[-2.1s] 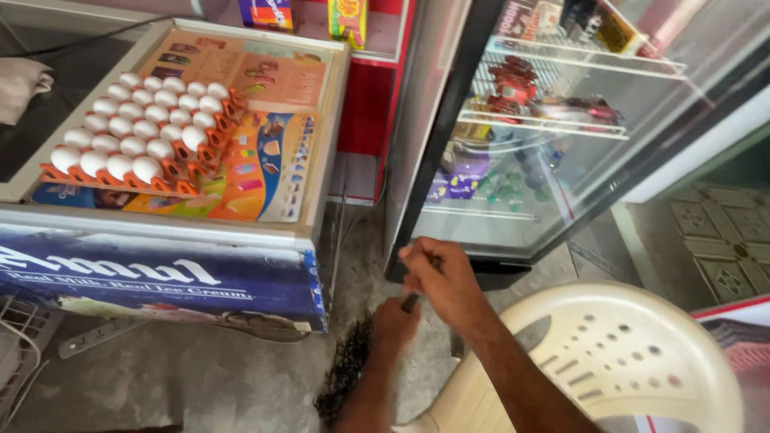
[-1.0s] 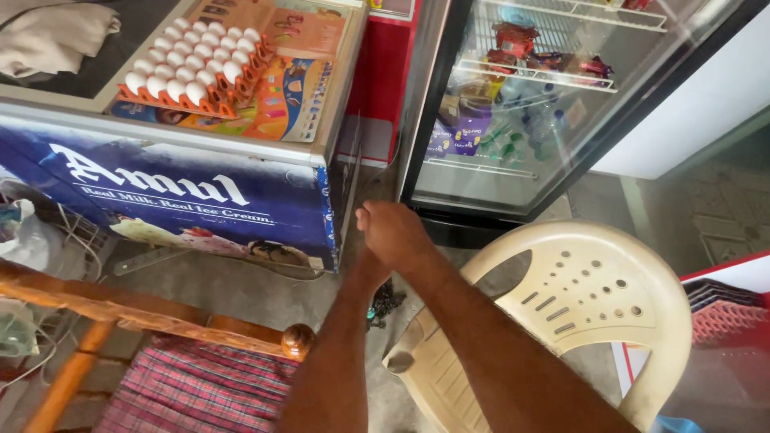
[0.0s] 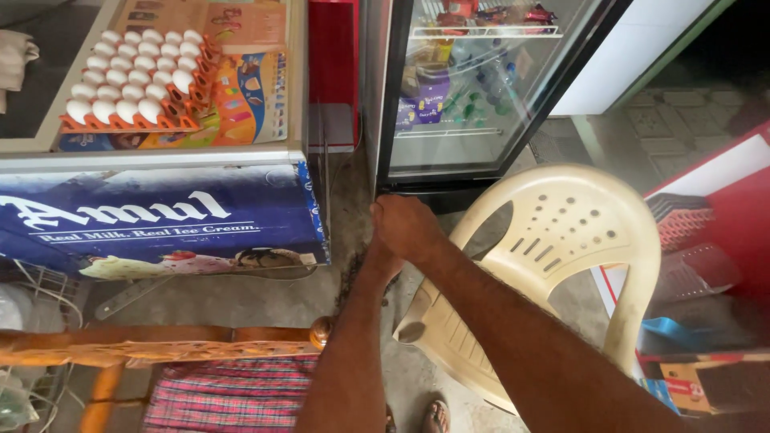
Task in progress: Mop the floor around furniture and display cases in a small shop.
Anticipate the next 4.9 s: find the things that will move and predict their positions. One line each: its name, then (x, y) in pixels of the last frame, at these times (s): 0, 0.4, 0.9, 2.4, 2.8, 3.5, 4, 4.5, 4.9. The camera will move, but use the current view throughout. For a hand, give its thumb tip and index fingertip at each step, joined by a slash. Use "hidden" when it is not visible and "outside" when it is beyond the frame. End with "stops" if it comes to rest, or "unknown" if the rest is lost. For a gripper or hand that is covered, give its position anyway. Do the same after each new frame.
black string mop with long handle: (351, 274) (344, 276) (352, 265) (381, 231) (385, 202) (398, 205) (394, 213) (290, 254) (278, 263)
left hand: (418, 230)/(406, 206) (416, 242)/(415, 234) (423, 229)/(419, 212) (445, 181)/(442, 181) (449, 182)/(443, 185) (460, 171)/(454, 177) (413, 179)/(410, 193) (360, 205)/(355, 206) (337, 220)/(329, 211)
right hand: (373, 207)/(382, 218) (364, 231)/(375, 233) (371, 210)/(382, 212) (419, 134)/(423, 152) (427, 127)/(431, 142) (433, 125)/(441, 141) (398, 115)/(410, 132) (337, 155)/(353, 172) (306, 182)/(310, 200)

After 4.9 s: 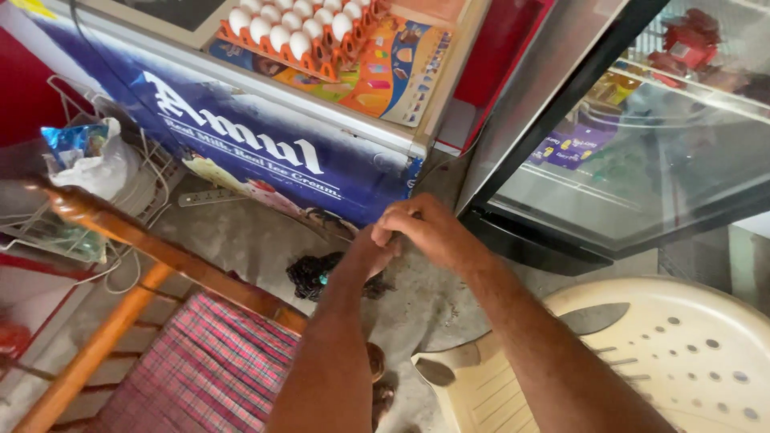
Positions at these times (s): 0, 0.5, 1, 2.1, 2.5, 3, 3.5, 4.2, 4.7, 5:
black string mop with long handle: (320, 277) (288, 285) (277, 259) (239, 247) (145, 172) (221, 213) (178, 169) (216, 197) (117, 187) (100, 186)
left hand: (401, 247)/(397, 231) (361, 215)/(358, 220) (308, 193)/(302, 195) (257, 169)/(259, 181) (237, 142)/(233, 148) (302, 139)/(295, 144) (257, 125)/(250, 131) (301, 129)/(293, 133) (227, 155)/(222, 161) (218, 177)/(215, 180)
right hand: (387, 221)/(382, 240) (328, 173)/(345, 208) (262, 141)/(278, 172) (177, 117)/(183, 140) (201, 110)/(220, 142) (211, 61)/(238, 98) (203, 54)/(227, 95) (224, 47)/(252, 80) (164, 91)/(187, 123) (143, 114)/(168, 145)

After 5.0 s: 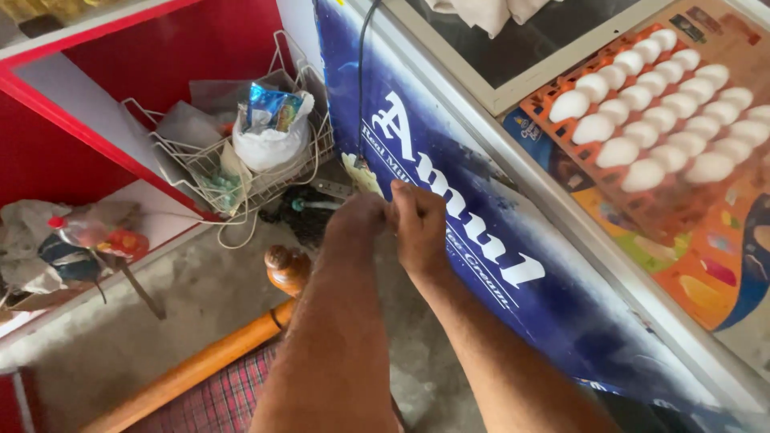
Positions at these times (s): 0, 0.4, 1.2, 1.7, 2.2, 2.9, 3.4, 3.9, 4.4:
black string mop with long handle: (307, 209) (320, 263) (347, 292) (350, 297) (341, 303) (344, 311) (348, 321) (336, 322) (334, 326)
left hand: (396, 230)/(390, 228) (468, 229)/(459, 236) (445, 246)/(433, 244) (452, 277)/(446, 260) (449, 272)/(447, 265) (436, 272)/(432, 255) (434, 275)/(435, 244) (423, 268)/(421, 259) (422, 265)/(416, 255)
right hand: (398, 185)/(400, 224) (459, 133)/(470, 187) (438, 204)/(434, 238) (448, 241)/(435, 268) (450, 243)/(430, 270) (432, 248)/(422, 282) (417, 248)/(398, 279) (383, 274)/(379, 271) (383, 282)/(374, 271)

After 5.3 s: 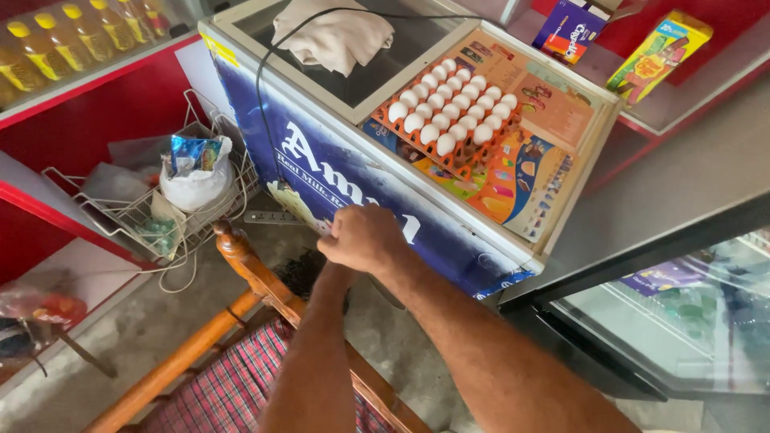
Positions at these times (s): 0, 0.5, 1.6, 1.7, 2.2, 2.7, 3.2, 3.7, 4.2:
black string mop with long handle: (302, 273) (300, 266) (303, 261) (308, 261) (408, 324) (386, 338) (326, 291) (414, 327) (314, 275)
left hand: (369, 239)/(374, 230) (376, 240)/(372, 221) (370, 225)/(367, 209) (380, 232)/(369, 219) (420, 259)/(419, 251) (414, 226)/(409, 213) (419, 226)/(404, 212) (451, 239)/(450, 234) (399, 224)/(385, 228)
right hand: (327, 245)/(338, 239) (335, 219)/(337, 222) (356, 176)/(343, 208) (361, 186)/(360, 219) (389, 197)/(390, 220) (400, 161)/(409, 190) (408, 151)/(409, 185) (406, 174)/(409, 198) (406, 174)/(402, 204)

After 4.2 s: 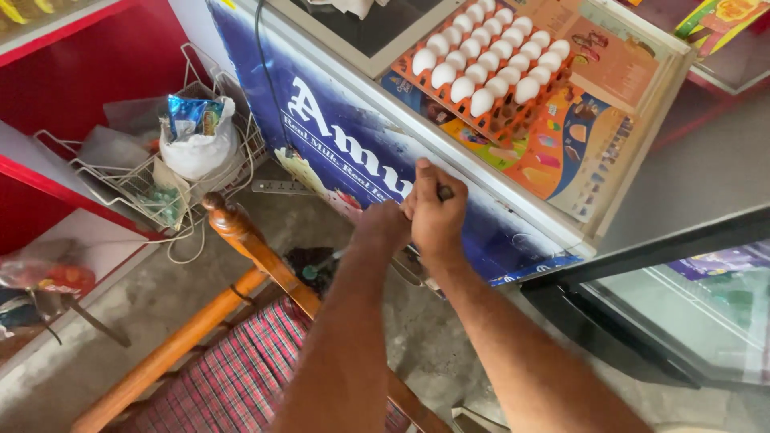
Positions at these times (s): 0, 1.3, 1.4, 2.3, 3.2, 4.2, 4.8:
black string mop with long handle: (313, 269) (464, 353) (481, 355) (470, 337) (548, 331) (486, 372) (462, 383)
left hand: (413, 215)/(397, 217) (616, 320)/(592, 307) (638, 333)/(616, 318) (609, 330)/(583, 326) (691, 337)/(662, 325) (583, 338)/(558, 330) (583, 389)/(563, 385)
right hand: (421, 160)/(415, 195) (652, 245)/(632, 280) (682, 249)/(662, 290) (675, 276)/(662, 314) (704, 257)/(704, 298) (646, 316)/(628, 352) (632, 375)/(613, 412)

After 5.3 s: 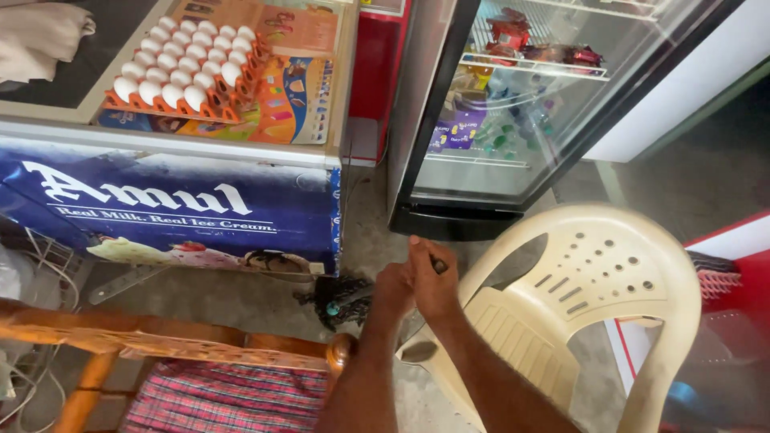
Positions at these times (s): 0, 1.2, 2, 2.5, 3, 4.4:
black string mop with long handle: (339, 302) (434, 378) outside (425, 396) outside outside
left hand: (427, 275)/(421, 273) (483, 322)/(470, 319) (487, 361)/(482, 373) (479, 342)/(473, 346) (507, 368)/(492, 381) (539, 419)/outside
right hand: (415, 237)/(420, 269) (488, 322)/(507, 362) (505, 361)/(522, 402) (493, 379)/(501, 411) (505, 366)/(518, 400) outside

